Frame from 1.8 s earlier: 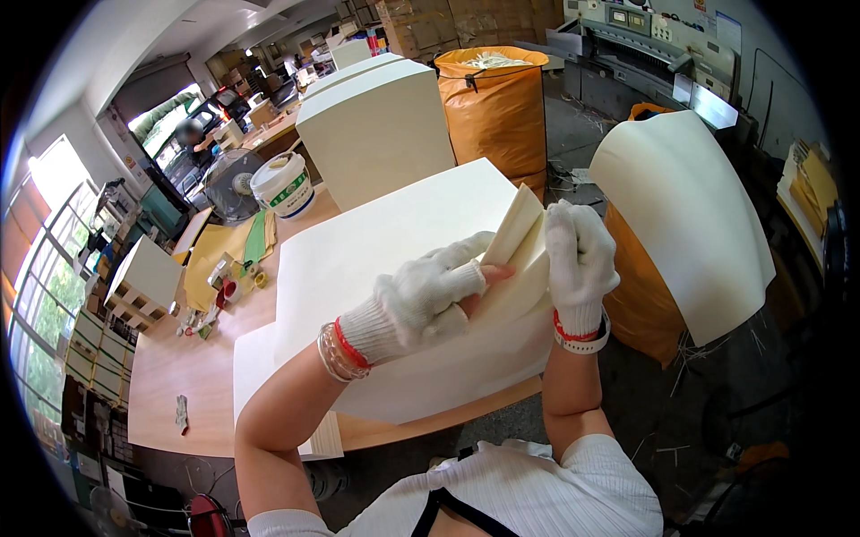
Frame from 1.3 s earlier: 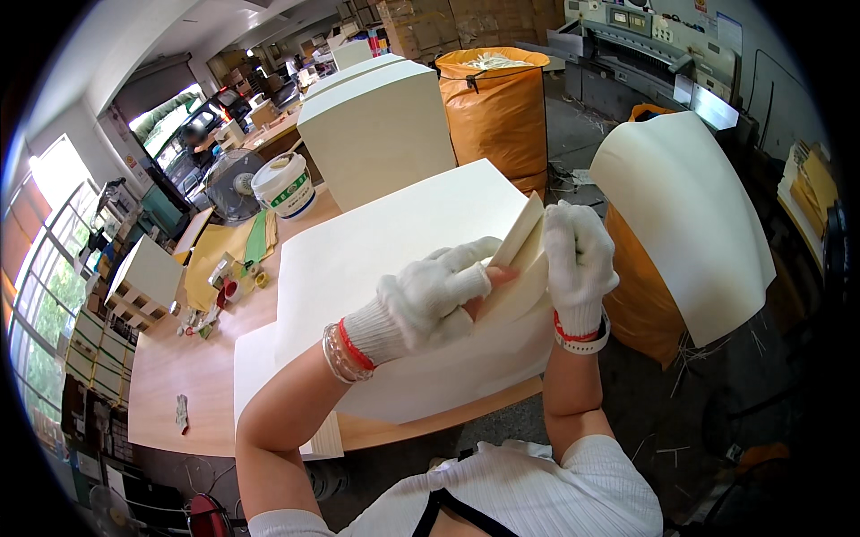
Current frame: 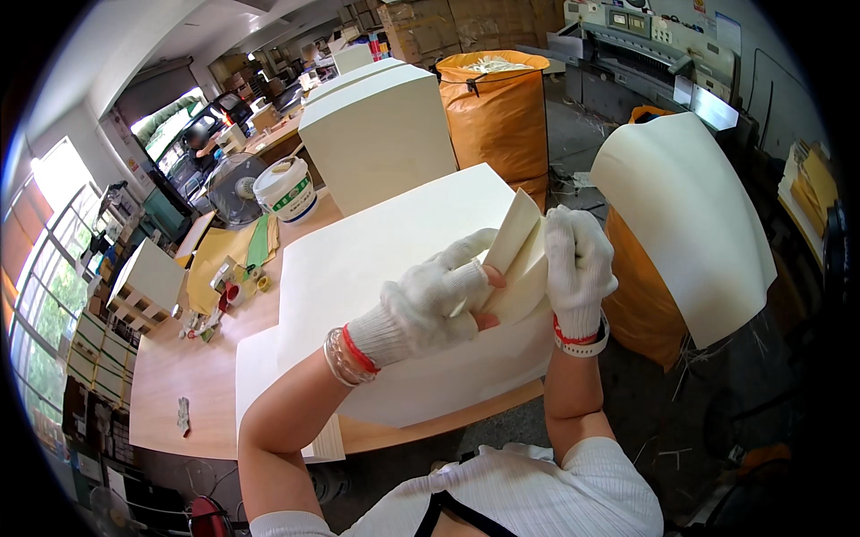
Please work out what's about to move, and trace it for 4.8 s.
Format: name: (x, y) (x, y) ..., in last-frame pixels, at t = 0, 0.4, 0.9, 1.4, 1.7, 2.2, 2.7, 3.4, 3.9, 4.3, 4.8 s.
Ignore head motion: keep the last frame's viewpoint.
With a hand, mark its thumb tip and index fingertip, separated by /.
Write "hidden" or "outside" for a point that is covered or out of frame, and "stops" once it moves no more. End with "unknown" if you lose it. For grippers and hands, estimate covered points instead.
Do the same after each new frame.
batch of white paper sheets: (406, 252) (405, 253) (405, 251) (408, 251) (404, 245) (391, 245) (216, 214) (193, 301) (288, 382) (283, 392) (281, 394)
left hand: (484, 322)/(498, 289) (469, 312)/(502, 293) (476, 309)/(495, 284) (479, 317)/(492, 286) (473, 302)/(497, 261) (470, 284)/(496, 242) (139, 262)/(114, 240) (231, 389)/(185, 378) (246, 440)/(239, 431) (258, 453)/(254, 442) (255, 461)/(255, 451)
right hand: (550, 218)/(555, 234) (551, 218)/(555, 237) (550, 218)/(556, 239) (554, 217)/(557, 238) (587, 243)/(587, 231) (492, 306)/(492, 278) (319, 410)/(302, 382) (282, 416)/(271, 375) (318, 405)/(320, 387) (328, 454)/(324, 429) (330, 454)/(324, 435)

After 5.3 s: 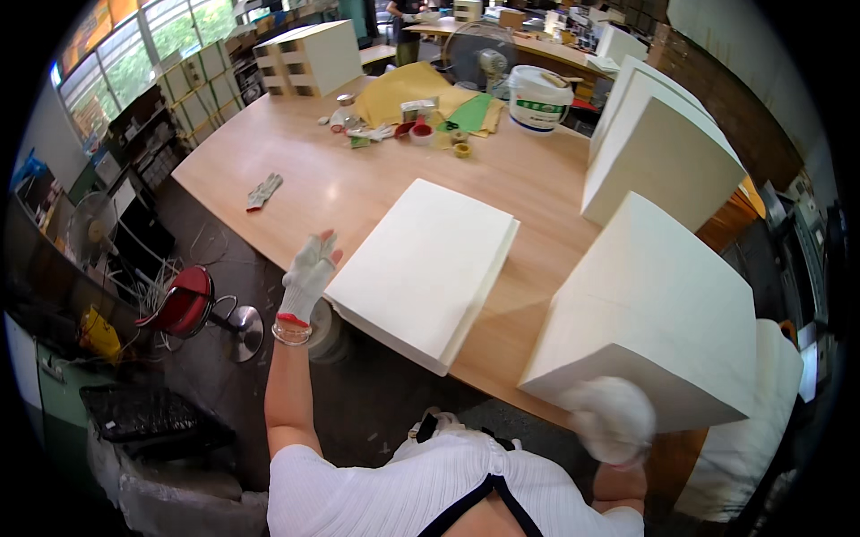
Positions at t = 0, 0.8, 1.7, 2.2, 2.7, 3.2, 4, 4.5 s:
batch of white paper sheets: (665, 289) (642, 256) (638, 257) (637, 263) stops
left hand: (335, 257)/(329, 233) (711, 378)/(720, 371) (715, 379)/(738, 366) (716, 387)/(737, 380) (715, 391)/(738, 379) (719, 387)/(740, 379) (713, 381)/(735, 384) (715, 380)/(737, 382)
right hand: (569, 410)/(574, 395) (762, 366)/(764, 374) (767, 375)/(769, 370) (771, 373)/(761, 384) (771, 372)/(758, 388) (769, 373)/(763, 377) (769, 372)/(760, 382) (768, 371)/(758, 386)

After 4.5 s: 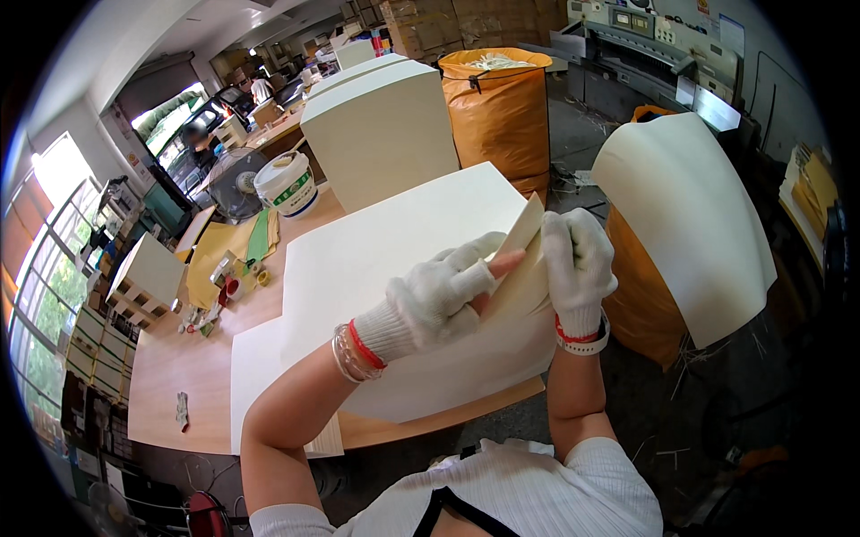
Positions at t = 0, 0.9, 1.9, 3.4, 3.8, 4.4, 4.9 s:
batch of white paper sheets: (404, 250) (405, 249) (391, 250) (244, 325) (286, 379) (283, 384) (268, 373)
left hand: (473, 304)/(506, 278) (467, 297)/(494, 275) (483, 288)/(482, 218) (263, 339)/(237, 319) (256, 440)/(251, 429) (253, 454)/(253, 443) (236, 449)/(229, 439)
right hand: (547, 218)/(559, 242) (553, 218)/(563, 243) (505, 294)/(503, 279) (324, 391)/(310, 380) (320, 425)/(318, 397) (334, 448)/(324, 422) (332, 454)/(318, 428)

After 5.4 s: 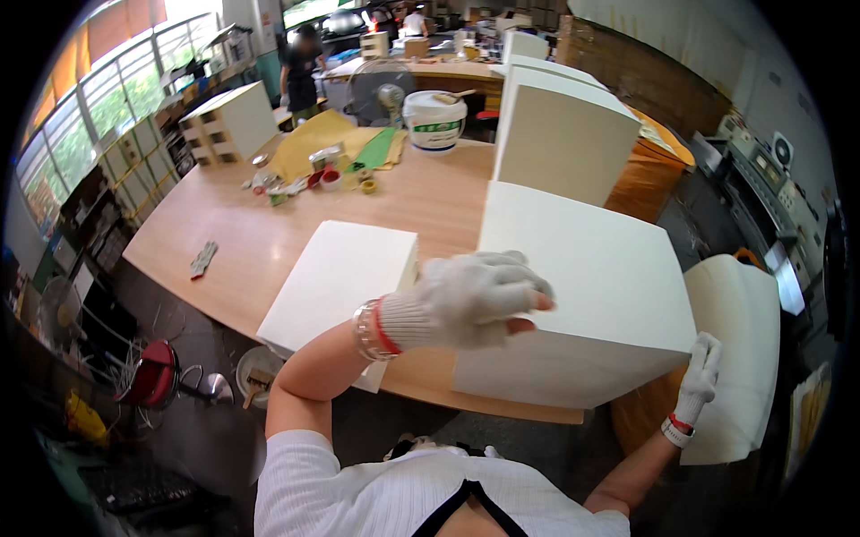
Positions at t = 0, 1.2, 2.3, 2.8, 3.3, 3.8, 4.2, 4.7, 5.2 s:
batch of white paper sheets: (589, 262) (538, 240) (543, 243) (547, 244) (551, 245) (554, 245) (558, 246) (562, 246) (566, 246)
left hand: (520, 326)/(543, 307) (625, 337)/(642, 309) (632, 324)/(657, 316) (628, 333)/(655, 321) (635, 332)/(654, 321) (629, 331)/(655, 320) (633, 335)/(661, 323) (634, 340)/(653, 324) (629, 325)/(650, 320)
right hand: (699, 341)/(704, 330) (702, 296)/(695, 300) (700, 297)/(693, 301) (702, 298)/(694, 304) (700, 296)/(694, 305) (700, 298)/(698, 297) (702, 293)/(693, 315) stops

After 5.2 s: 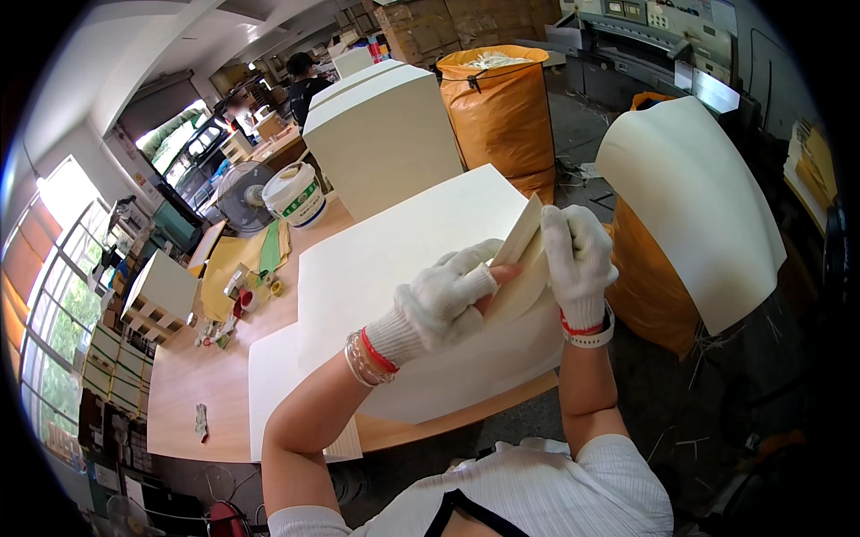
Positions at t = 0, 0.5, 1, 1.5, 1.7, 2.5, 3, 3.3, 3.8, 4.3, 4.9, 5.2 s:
batch of white paper sheets: (415, 250) (416, 251) (413, 261) (270, 198) (208, 270) (252, 405) (238, 417) (236, 418) (280, 365) stops
batch of white paper sheets: hidden hidden hidden (462, 249) (462, 249) (462, 249) (462, 249) (462, 249) (462, 249) (462, 249) (420, 242) (417, 250)
left hand: (481, 304)/(499, 284) (488, 308)/(500, 277) (500, 298)/(502, 254) (182, 247)/(153, 212) (144, 303)/(129, 287) (267, 415)/(255, 403) (271, 463)/(268, 449) (267, 465)/(268, 450) (269, 463)/(262, 449) (321, 384)/(311, 357) (480, 301)/(477, 298) (486, 322)/(482, 294)
right hand: (548, 213)/(557, 240) (553, 215)/(559, 237) (515, 293)/(516, 281) (332, 410)/(318, 390) (329, 409)/(320, 394) (324, 406)/(324, 391) (339, 452)/(331, 426) (339, 452)/(331, 430) (334, 461)/(330, 443) (598, 258)/(604, 245) (534, 226)/(534, 218) (545, 226)/(540, 215)

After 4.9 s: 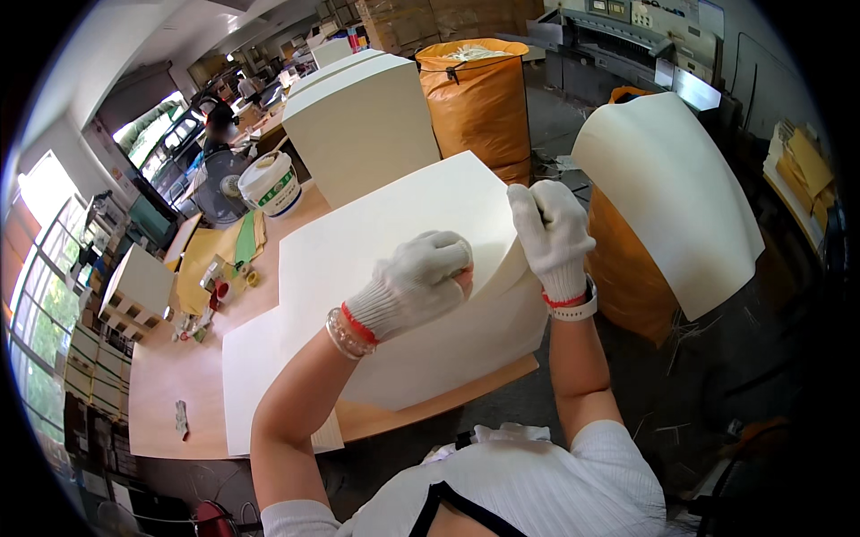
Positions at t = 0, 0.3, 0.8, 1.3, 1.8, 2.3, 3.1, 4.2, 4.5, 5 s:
left hand: (460, 279)/(457, 275) (467, 299)/(463, 271) (468, 294)/(485, 262) (462, 295)/(480, 266) (461, 291)/(488, 258) (452, 287)/(486, 255) (472, 283)/(495, 248) (473, 281)/(488, 250) (470, 294)/(486, 266) (466, 280)/(477, 250)
right hand: (514, 204)/(513, 196) (524, 204)/(519, 193) (527, 199)/(529, 209) (528, 200)/(532, 217) (527, 200)/(532, 217) (525, 203)/(534, 220) (528, 199)/(536, 217) (529, 199)/(539, 221) (531, 198)/(538, 220) (510, 253)/(511, 238)

